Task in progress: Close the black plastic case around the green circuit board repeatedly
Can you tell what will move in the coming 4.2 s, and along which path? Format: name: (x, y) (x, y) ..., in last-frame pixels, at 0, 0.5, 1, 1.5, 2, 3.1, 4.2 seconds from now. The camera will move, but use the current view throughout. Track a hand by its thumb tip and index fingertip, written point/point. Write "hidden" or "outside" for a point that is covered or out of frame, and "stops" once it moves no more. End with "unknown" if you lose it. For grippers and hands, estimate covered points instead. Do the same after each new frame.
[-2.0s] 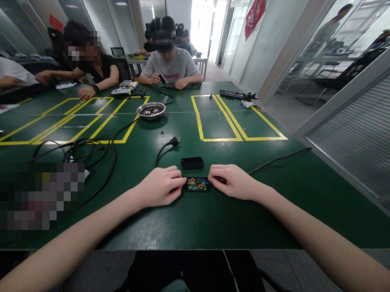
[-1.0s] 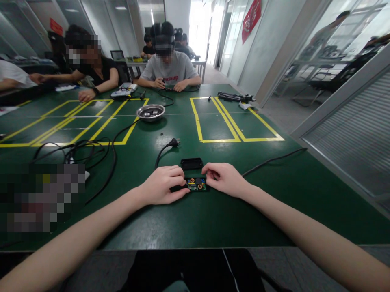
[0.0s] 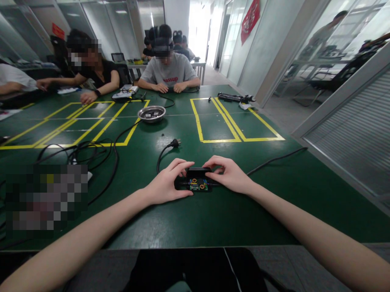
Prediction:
black plastic case lid: (198, 172) (199, 172) (199, 174) (200, 182) (199, 182) (198, 182) (196, 177)
left hand: (191, 194)/(195, 165) (191, 194)/(196, 169) (190, 193)/(196, 169) (192, 194)/(195, 181) (191, 190)/(187, 185) (197, 191)/(193, 182) (195, 186)/(193, 179)
right hand: (206, 174)/(202, 171) (206, 174)/(204, 172) (207, 179)/(204, 175) (211, 194)/(203, 184) (207, 189)/(194, 180) (196, 193)/(196, 181) (199, 184)/(194, 176)

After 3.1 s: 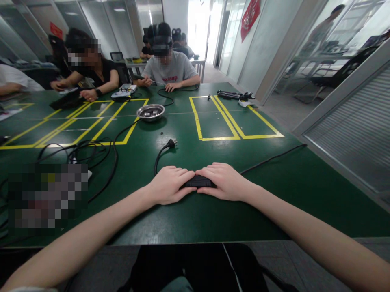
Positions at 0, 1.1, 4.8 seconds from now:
right hand: (195, 190)/(195, 178) (198, 181)/(193, 173) unknown

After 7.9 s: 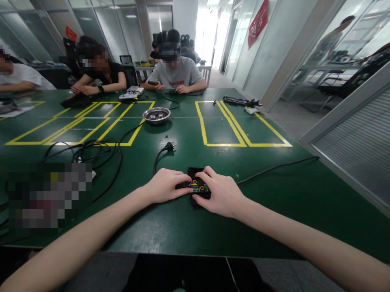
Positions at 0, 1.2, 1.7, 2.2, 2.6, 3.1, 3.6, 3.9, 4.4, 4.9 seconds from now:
green circuit board with black power cord: (199, 187) (198, 185) (197, 186) (197, 187) (195, 187) (195, 182) (194, 189) (196, 197) (196, 192) (196, 191)
left hand: (191, 191)/(189, 185) (191, 190)/(187, 186) (190, 191)/(187, 187) (189, 194)/(186, 187) (191, 197)/(184, 187) (191, 189)/(190, 177) (179, 191)/(181, 190) (178, 198)/(176, 197) (177, 193)/(175, 194) (183, 178)/(177, 186)
right hand: (193, 196)/(195, 180) (203, 210)/(200, 187) (209, 185)/(206, 182) (206, 186)/(205, 187) (204, 184)/(206, 187) (203, 179)/(206, 185) (209, 189)/(206, 188) (212, 196)/(210, 200) (209, 185)/(215, 192) (204, 180)/(209, 186)

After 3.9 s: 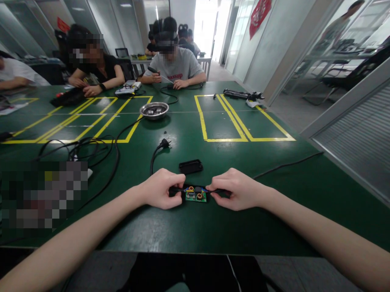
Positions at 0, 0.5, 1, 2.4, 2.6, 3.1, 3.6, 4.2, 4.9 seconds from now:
black plastic case lid: (191, 166) (191, 166) (191, 166) (197, 173) (194, 175) (197, 174) (197, 176) (197, 183) (198, 184)
black plastic case base: (197, 197) (197, 193) (197, 193) (198, 194) (198, 194) (198, 194) (198, 194) (198, 191) (198, 189)
left hand: (178, 195)/(175, 194) (177, 190)/(175, 192) (183, 174)/(177, 183) (191, 198)/(190, 177) (191, 197)/(191, 169) (190, 198)/(191, 173) (191, 197)/(189, 177) (191, 193)/(189, 184) (194, 190)/(194, 181)
right hand: (212, 193)/(211, 197) (209, 182)/(215, 188) (204, 177)/(209, 183) (205, 176)/(201, 172) (205, 176)/(199, 174) (204, 177)/(201, 173) (204, 181)/(202, 177) (207, 195)/(195, 182) (202, 190)/(195, 182)

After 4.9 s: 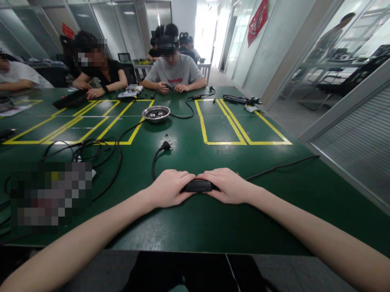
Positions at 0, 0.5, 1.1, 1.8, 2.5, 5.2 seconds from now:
black plastic case lid: (199, 185) (198, 187) (194, 181) (197, 178) (196, 176) (263, 136)
black plastic case base: (199, 191) (198, 193) (195, 187) (197, 184) (197, 184) (268, 144)
left hand: (194, 191)/(194, 182) (200, 197)/(193, 186) (198, 185)/(191, 188) (194, 185)/(193, 177) (194, 182)/(192, 177) (190, 186)/(196, 179)
right hand: (203, 191)/(195, 183) (200, 195)/(201, 187) (202, 188)/(193, 175) (199, 186)/(196, 177) (199, 189)/(191, 173) (274, 137)/(278, 132)

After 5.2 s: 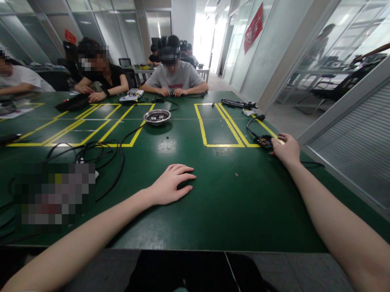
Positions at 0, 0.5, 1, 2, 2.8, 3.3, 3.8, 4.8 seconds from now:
green circuit board with black power cord: (267, 141) (272, 140) (255, 144) (201, 184) (199, 184) (198, 182) stops
black plastic case lid: (261, 139) (262, 140) (247, 142) (194, 171) (197, 170) stops
black plastic case base: (265, 147) (268, 148) (248, 148) (207, 199) (204, 199) (201, 197) (198, 195) (199, 194)
right hand: (271, 139)/(275, 135) (265, 140)/(272, 137) (250, 146)/(253, 142) (202, 193)/(194, 175) (198, 193)/(203, 178) (195, 193)/(198, 176) (202, 199)/(204, 185) (216, 179)/(218, 180)

